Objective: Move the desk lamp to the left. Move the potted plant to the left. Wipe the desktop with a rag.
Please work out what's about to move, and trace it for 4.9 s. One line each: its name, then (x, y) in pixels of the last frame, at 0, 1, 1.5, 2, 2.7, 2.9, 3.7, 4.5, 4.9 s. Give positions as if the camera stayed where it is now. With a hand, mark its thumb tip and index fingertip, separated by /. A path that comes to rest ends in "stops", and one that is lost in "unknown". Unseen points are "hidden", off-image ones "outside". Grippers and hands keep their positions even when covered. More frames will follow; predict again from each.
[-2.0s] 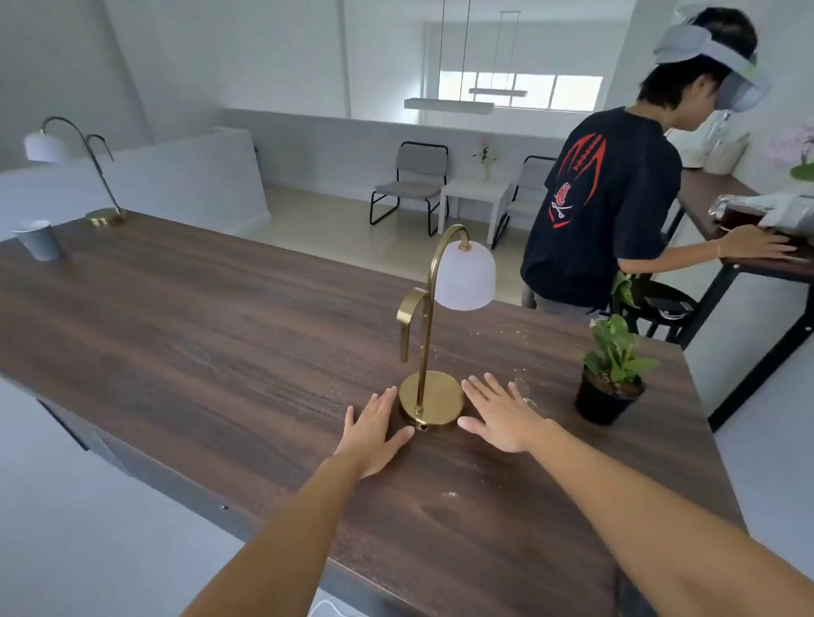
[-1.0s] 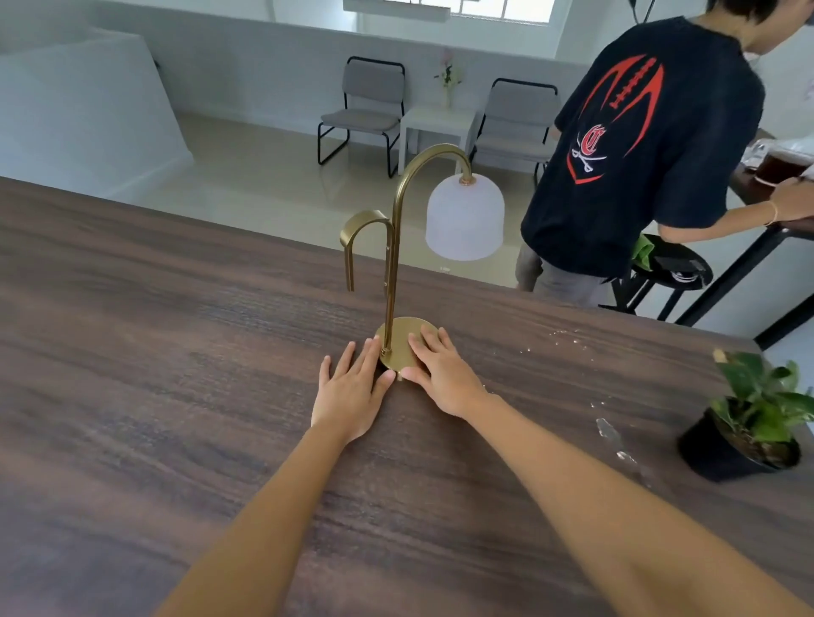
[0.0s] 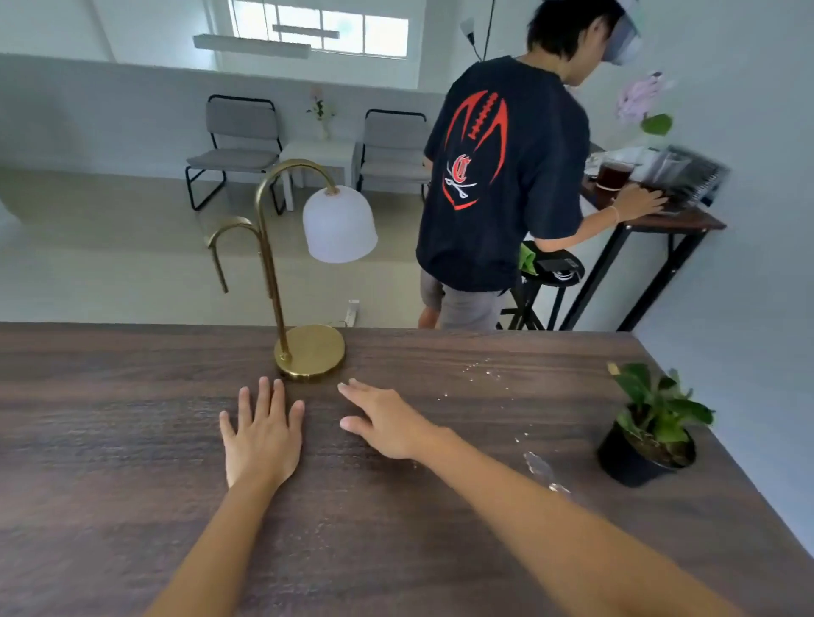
small green plant in black pot: (651, 433) (625, 429) (392, 402) (296, 385) stops
left hand: (295, 403)/(273, 380) (648, 466)/(617, 444) (391, 442)/(363, 421) (286, 423)/(268, 406) outside outside outside outside outside
right hand: (344, 419)/(344, 382) (663, 458)/(640, 438) (417, 428)/(411, 416) (314, 415)/(324, 396) outside outside (594, 609)/(616, 550) outside outside

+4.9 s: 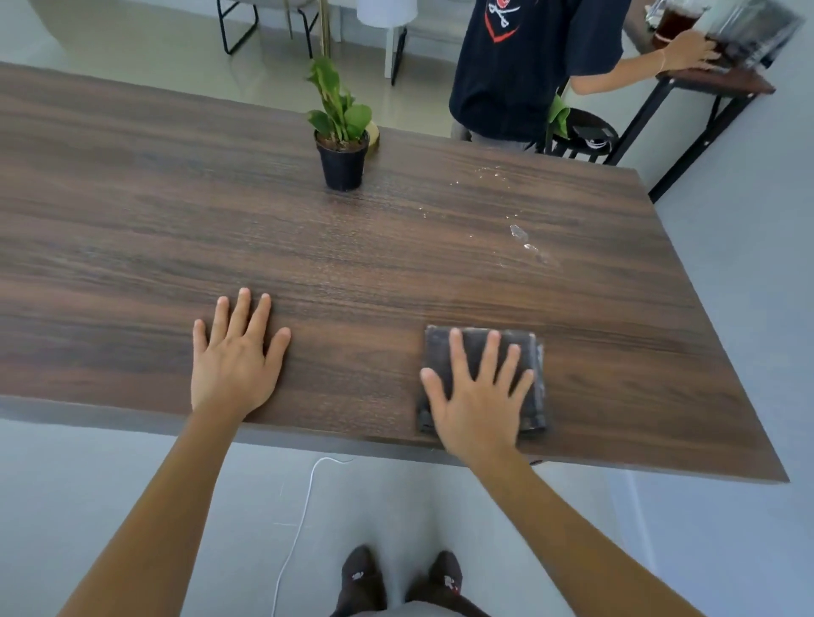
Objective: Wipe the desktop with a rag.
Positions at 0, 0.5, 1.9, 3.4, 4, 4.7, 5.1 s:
dark gray folded rag: (483, 379) (621, 419) (554, 343) (357, 353) (367, 363) (584, 411) (692, 380)
left hand: (281, 331)/(262, 297) (272, 328)/(262, 296) (266, 324)/(249, 289) (264, 325)/(251, 288) (266, 324)/(254, 289) (496, 300)/(475, 269) (509, 331)/(480, 292)
right hand: (429, 372)/(459, 339) (573, 385)/(607, 371) (509, 312)/(548, 301) (308, 363)/(326, 319) (308, 379)/(325, 333) (532, 403)/(542, 363) (637, 363)/(640, 330)

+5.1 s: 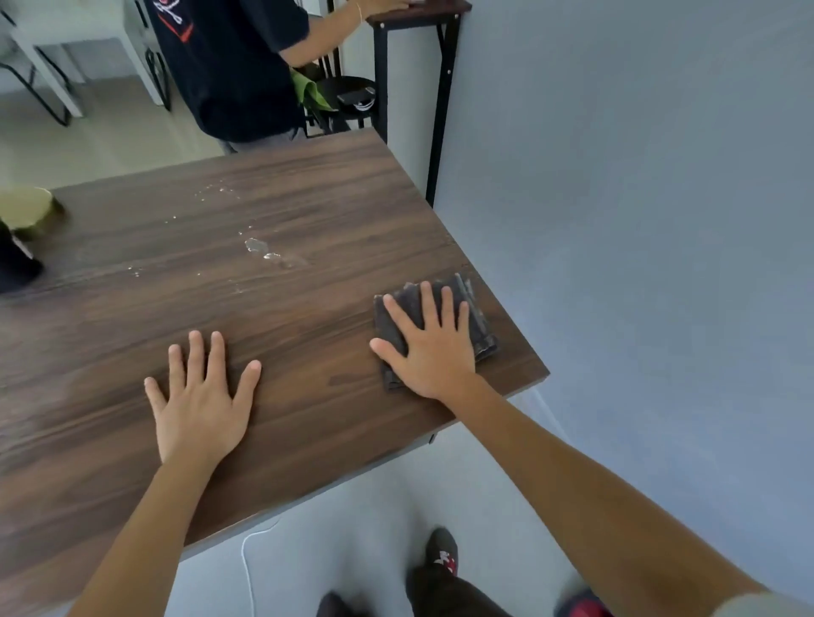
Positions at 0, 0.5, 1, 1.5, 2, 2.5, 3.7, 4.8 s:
dark gray folded rag: (432, 328) (428, 247) (480, 333) (423, 239) (400, 201) (389, 283) (357, 286) (262, 315)
left hand: (252, 365)/(215, 335) (254, 364)/(212, 333) (239, 315)/(184, 302) (245, 321)/(187, 307) (245, 318)/(188, 303) (177, 322)/(119, 314) (156, 332)/(118, 314) (59, 367)/(8, 355)
right hand: (377, 338)/(390, 296) (384, 255)/(389, 223) (436, 348)/(440, 306) (387, 245)/(397, 217) (362, 203)/(374, 180) (356, 311)/(350, 271) (324, 311)/(322, 272) (225, 353)/(220, 313)

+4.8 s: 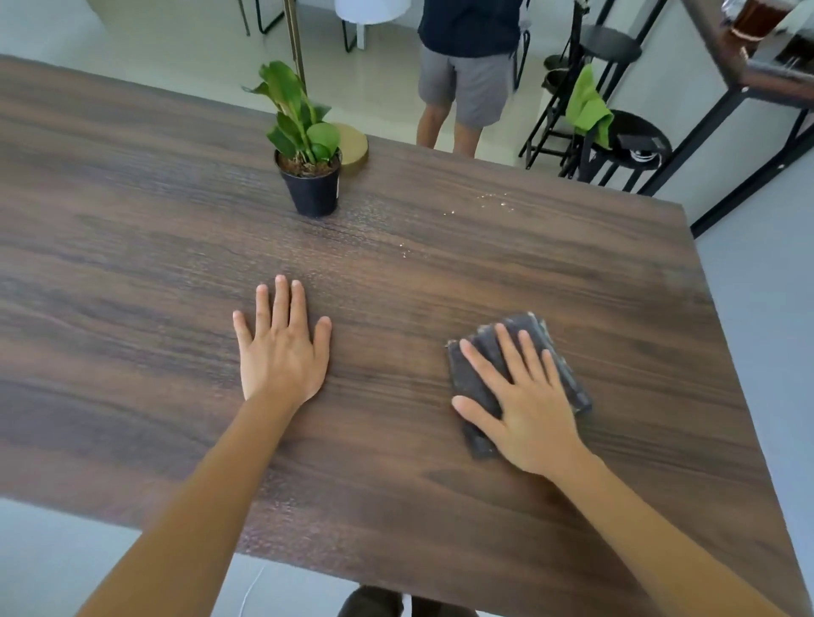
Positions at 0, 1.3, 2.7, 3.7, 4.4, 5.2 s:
dark gray folded rag: (514, 380) (642, 374) (669, 230) (520, 188) (537, 189) (626, 273)
left hand: (322, 317)/(291, 281) (431, 269)/(410, 230) (528, 278)/(502, 242) (530, 276)/(502, 242) (529, 276)/(502, 241) (405, 249)/(384, 216)
right hand: (463, 399)/(466, 346) (591, 368)/(598, 325) (636, 214)/(647, 195) (508, 173)/(502, 158) (522, 170)/(526, 154) (601, 264)/(600, 238)

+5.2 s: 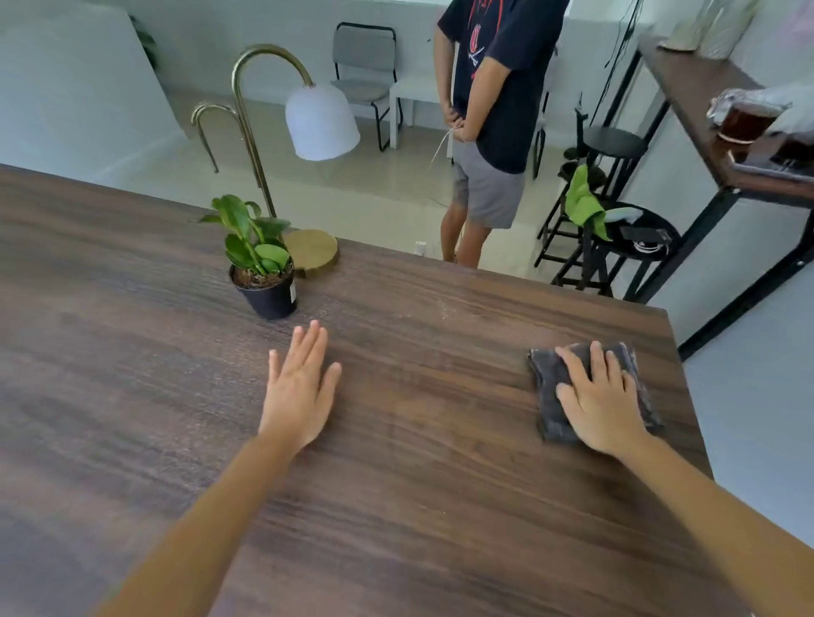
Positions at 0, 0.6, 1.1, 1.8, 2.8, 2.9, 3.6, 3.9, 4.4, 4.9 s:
dark gray folded rag: (590, 389) (508, 321) (462, 283) (496, 290) (417, 291) (382, 301) (336, 358) (382, 289) (306, 409) (337, 338)
left hand: (336, 361)/(322, 326) (288, 361)/(281, 325) (267, 359)/(261, 336) (268, 360)/(260, 334) (210, 374)/(210, 340) stops
right hand: (561, 379)/(564, 347) (465, 304)/(497, 287) (433, 265)/(448, 252) (465, 272)/(487, 261) (383, 274)/(403, 258) (346, 290)/(362, 269) (304, 359)/(304, 328) (352, 278)/(355, 257) (272, 425)/(266, 389) (307, 330)/(312, 302)

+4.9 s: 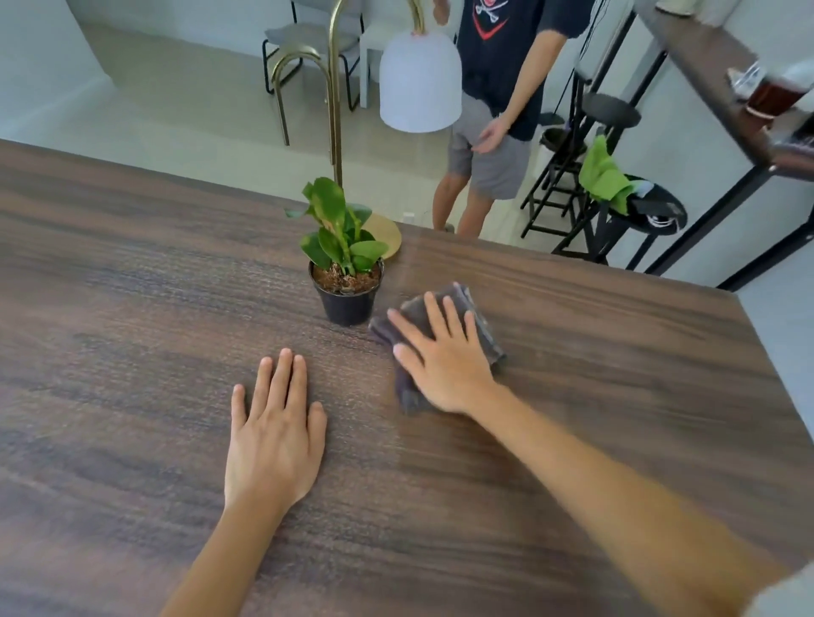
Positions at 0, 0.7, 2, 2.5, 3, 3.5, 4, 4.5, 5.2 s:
dark gray folded rag: (435, 343) (479, 438) (472, 602) outside (381, 477) (412, 369) (440, 419) outside outside
left hand: (314, 400)/(295, 354) (314, 399)/(294, 358) (286, 485)/(282, 427) (234, 561)/(232, 482) (209, 544)/(214, 472) (212, 537)/(214, 470) (212, 540)/(214, 472) (218, 537)/(217, 471) (427, 480)/(405, 420)
right hand: (402, 337)/(396, 302) (441, 450)/(429, 402) outside/(400, 562) outside (330, 488)/(324, 430) (362, 362)/(378, 326) (394, 412)/(402, 366) outside outside

